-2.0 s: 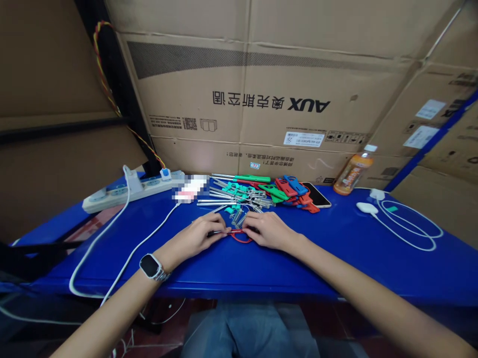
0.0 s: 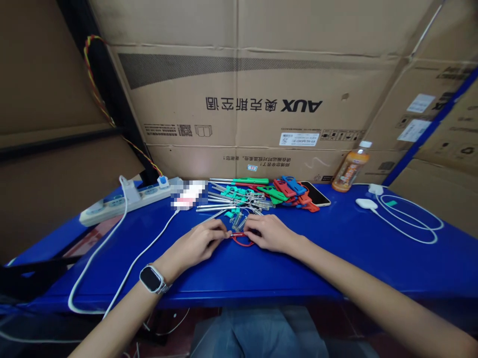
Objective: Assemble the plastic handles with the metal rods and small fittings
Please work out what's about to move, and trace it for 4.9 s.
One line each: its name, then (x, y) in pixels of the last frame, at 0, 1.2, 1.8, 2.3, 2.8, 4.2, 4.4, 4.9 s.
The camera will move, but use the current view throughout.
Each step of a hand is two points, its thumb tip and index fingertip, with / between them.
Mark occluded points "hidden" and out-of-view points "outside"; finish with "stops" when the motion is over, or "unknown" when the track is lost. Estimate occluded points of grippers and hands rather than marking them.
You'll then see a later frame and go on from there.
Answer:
red lighter body with metal rod: (245, 238) (257, 240) (255, 239) stops
small green plastic trigger: hidden hidden hidden hidden (234, 184) (241, 232) (243, 238) (243, 238)
left hand: (225, 238)/(231, 243) (231, 236)/(233, 236) (250, 246)/(252, 247) (250, 207)/(247, 211) (226, 199)/(226, 204) (240, 228)/(244, 230) (241, 235)/(246, 236) (241, 235)/(246, 236)
right hand: (247, 233)/(247, 236) (258, 197)/(257, 202) (265, 240)/(261, 242) (265, 219)/(259, 218) (237, 189)/(235, 189) (256, 232)/(254, 231) (256, 238)/(253, 238) (255, 238)/(251, 239)

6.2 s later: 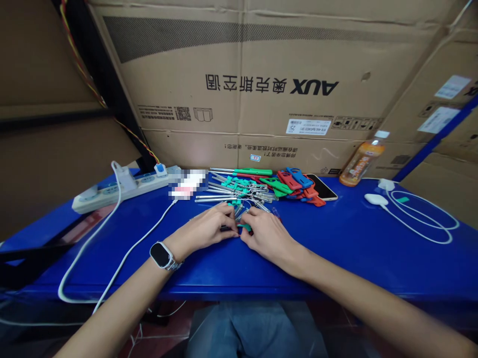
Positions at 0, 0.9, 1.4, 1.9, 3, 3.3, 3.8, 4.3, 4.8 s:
red lighter body with metal rod: (240, 232) (241, 231) (242, 230) (255, 224) stops
left hand: (238, 235)/(237, 237) (238, 233)/(239, 235) (238, 232)/(237, 235) (235, 223)/(240, 223) (250, 189)/(248, 193) (243, 188)/(244, 190) (248, 188)/(247, 191) (247, 175)/(251, 176) (254, 169)/(254, 171)
right hand: (246, 228)/(242, 227) (247, 226)/(243, 225) (244, 226)/(245, 228) (259, 201)/(253, 201) (271, 180)/(270, 180) (272, 184)/(270, 184) (267, 176)/(267, 178) (262, 182)/(262, 180) (260, 176)/(261, 176)

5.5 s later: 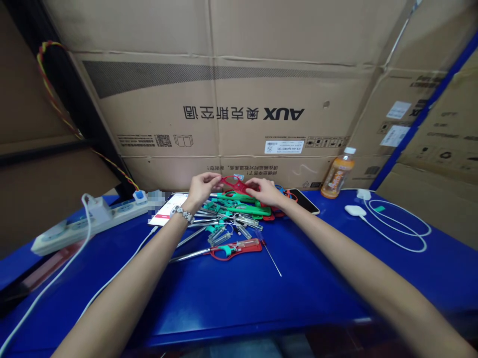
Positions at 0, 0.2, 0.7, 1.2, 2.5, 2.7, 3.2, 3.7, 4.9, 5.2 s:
red lighter body with metal rod: (237, 249) (237, 249) (237, 249) (236, 251) (234, 250) (234, 251) (233, 252) (231, 251) (198, 249) (181, 248)
small green plastic trigger: (227, 251) (227, 251) (227, 251) (226, 250) (227, 250) (226, 250) (226, 251) (228, 254) (193, 233) (185, 234)
red plastic handle cover: (235, 185) (231, 186) (232, 223) (236, 247) (235, 248) (235, 248) (234, 249) (233, 248) (197, 252) (177, 253)
left hand: (226, 176)/(222, 178) (217, 182)/(215, 181) (209, 230)/(211, 226) (211, 252)/(211, 249) (210, 254)/(208, 253) (209, 256)/(210, 252) (210, 257)/(210, 254) (213, 255)/(211, 252) (201, 202)/(204, 209) (204, 209)/(207, 214)
right hand: (246, 190)/(245, 186) (242, 189)/(241, 194) (243, 224)/(239, 224) (241, 254)/(239, 243) (239, 255)/(237, 243) (239, 256)/(237, 244) (239, 257)/(240, 247) (242, 259)/(243, 245) (222, 237)/(225, 255) (235, 221)/(237, 228)

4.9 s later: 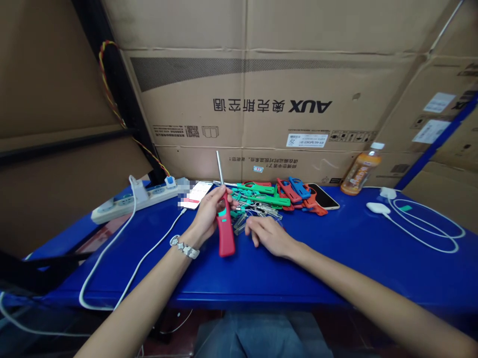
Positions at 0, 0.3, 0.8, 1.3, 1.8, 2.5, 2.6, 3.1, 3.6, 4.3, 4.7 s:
red lighter body with metal rod: (226, 228) (212, 225) (210, 207) (221, 211) (227, 217) (227, 219) (233, 222) (240, 222) (241, 217) (252, 208) (266, 206)
small green plastic trigger: (223, 213) (217, 213) hidden hidden hidden hidden hidden hidden hidden hidden (274, 194)
red plastic handle cover: (226, 230) (210, 227) hidden hidden hidden hidden hidden (238, 223) (240, 217) (251, 208) (265, 207)
small green collar fitting: hidden hidden hidden hidden (274, 202) (273, 208) (264, 214) (246, 219) (254, 209) (270, 191) (289, 179)
left hand: (231, 186)/(231, 193) (234, 191)/(234, 197) (227, 198)/(225, 210) (237, 207)/(236, 214) (242, 217)/(239, 224) (245, 220)/(236, 231) (248, 220)/(240, 231) (248, 229)/(254, 197) (252, 223)/(252, 198) (259, 216)/(251, 225) (239, 198)/(244, 204)
right hand: (246, 220)/(248, 236) (256, 208)/(258, 214) (233, 217)/(237, 214) (260, 202)/(264, 201) (276, 202)/(275, 201) (274, 209)/(274, 208) (268, 212)/(268, 210) (247, 222)/(250, 218) (256, 208)/(257, 207) (257, 202)/(256, 205) (266, 199)/(265, 198)

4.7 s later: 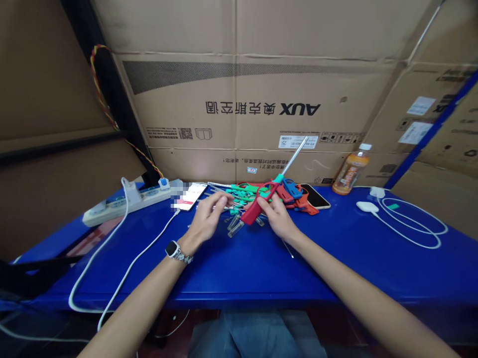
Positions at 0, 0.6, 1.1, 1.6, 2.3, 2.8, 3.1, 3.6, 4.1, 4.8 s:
red lighter body with metal rod: (258, 207) (243, 238) (249, 242) (238, 242) (231, 247) stops
small green plastic trigger: (265, 195) (250, 220) (239, 240) (232, 241) (224, 243) stops
red plastic handle cover: (256, 208) (245, 236) (251, 240) (240, 240) (233, 245) stops
small green collar fitting: (279, 180) hidden hidden hidden (200, 250) (200, 250) (200, 250) (200, 250) (200, 250) hidden
thin screwdriver: (288, 250) (288, 250) (288, 250) (275, 222) (233, 203) (240, 200) (241, 201) (241, 202) (244, 205) (246, 206)
left hand: (230, 200)/(236, 205) (249, 245)/(244, 236) (251, 249)/(247, 238) (249, 241)/(246, 235) (225, 210)/(221, 218) (229, 213)/(229, 211) (232, 216)/(231, 216) (231, 216)/(232, 218) (231, 221)/(232, 221) (232, 221)/(238, 217)
right hand: (256, 199)/(256, 199) (245, 246)/(241, 234) (269, 224)/(268, 219) (259, 208)/(266, 212) (232, 203)/(234, 204) (236, 197)/(241, 198) (236, 197)/(241, 200) (237, 197)/(243, 200) (241, 201)/(245, 203) (240, 206)/(244, 206)

